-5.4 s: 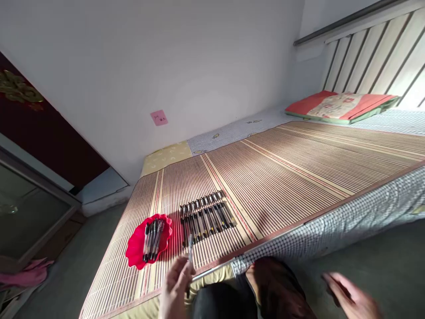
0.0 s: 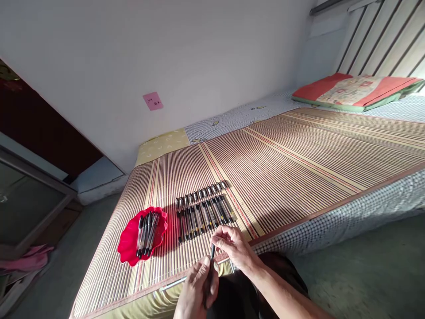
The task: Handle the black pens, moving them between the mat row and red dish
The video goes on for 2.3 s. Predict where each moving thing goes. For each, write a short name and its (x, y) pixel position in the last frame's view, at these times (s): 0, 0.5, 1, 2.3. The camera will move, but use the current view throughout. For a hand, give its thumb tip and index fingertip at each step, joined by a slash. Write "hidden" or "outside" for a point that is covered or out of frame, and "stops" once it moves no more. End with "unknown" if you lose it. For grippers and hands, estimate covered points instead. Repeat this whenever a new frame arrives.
black pen barrel: (212, 261) (213, 257) (214, 256) (207, 248)
left hand: (210, 255)/(216, 272) (210, 261)/(215, 268) (211, 257)/(219, 270) (215, 255)/(215, 259)
right hand: (208, 239)/(213, 245) (212, 232)/(216, 242) (212, 234)/(212, 243) (222, 225)/(219, 229)

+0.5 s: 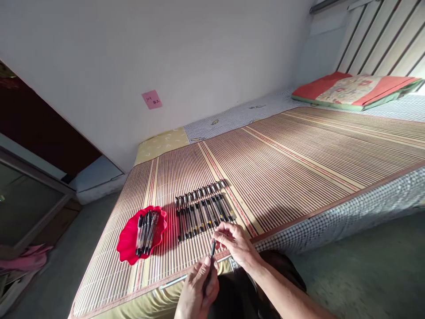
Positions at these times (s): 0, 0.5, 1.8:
black pen barrel: (212, 255) (214, 254) (206, 246)
left hand: (210, 259)/(215, 266) (210, 255)/(218, 268) (215, 253)/(214, 257)
right hand: (211, 230)/(215, 240) (212, 232)/(211, 241) (221, 224)/(219, 228)

